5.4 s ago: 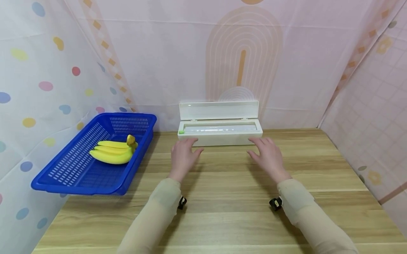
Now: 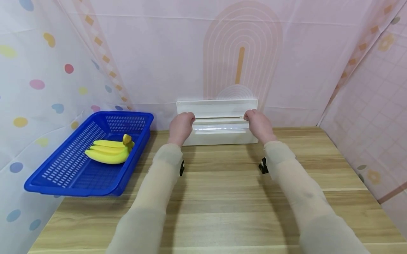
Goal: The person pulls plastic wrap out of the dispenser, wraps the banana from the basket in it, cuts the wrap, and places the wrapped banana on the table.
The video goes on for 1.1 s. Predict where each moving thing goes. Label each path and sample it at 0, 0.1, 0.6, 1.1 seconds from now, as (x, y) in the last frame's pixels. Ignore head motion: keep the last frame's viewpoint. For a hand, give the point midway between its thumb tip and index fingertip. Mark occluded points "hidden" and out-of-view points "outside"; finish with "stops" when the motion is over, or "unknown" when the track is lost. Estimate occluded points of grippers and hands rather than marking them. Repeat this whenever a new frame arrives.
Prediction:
left hand: (184, 121) (184, 120) (182, 114) (181, 108)
right hand: (236, 119) (236, 118) (238, 112) (240, 106)

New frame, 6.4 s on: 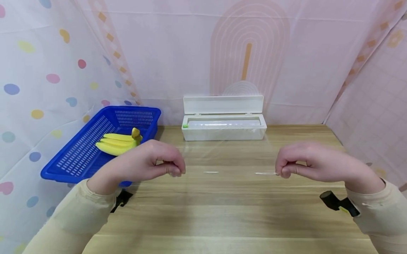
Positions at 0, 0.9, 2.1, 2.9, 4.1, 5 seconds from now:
clear plastic wrap: (227, 149) (227, 171) (227, 178) stops
left hand: (172, 172) (181, 212) (187, 223) (188, 224) (190, 223) (182, 198)
right hand: (272, 174) (258, 211) (254, 220) (259, 204) (239, 190) (242, 194)

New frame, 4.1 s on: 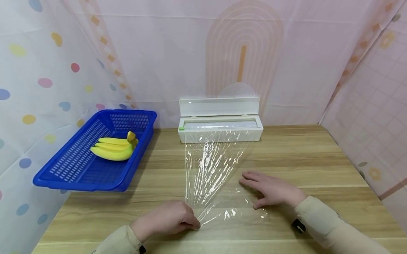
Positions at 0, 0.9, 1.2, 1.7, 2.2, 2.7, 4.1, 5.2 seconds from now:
left hand: (188, 228) (179, 202) (175, 191) (160, 159) (142, 138) (129, 127) (128, 129) (128, 139)

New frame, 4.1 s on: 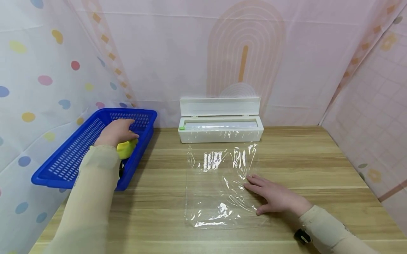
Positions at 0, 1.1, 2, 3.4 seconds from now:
bunch of yellow bananas: (121, 147) (123, 147) (123, 145) (134, 115)
left hand: (128, 129) (128, 138) (120, 137) (117, 121)

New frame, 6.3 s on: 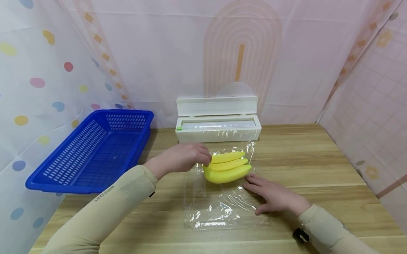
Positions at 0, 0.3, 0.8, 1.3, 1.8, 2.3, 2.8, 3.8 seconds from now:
left hand: (193, 161) (194, 160) (196, 162) (194, 163) (194, 164) (191, 166) (194, 166) (172, 171)

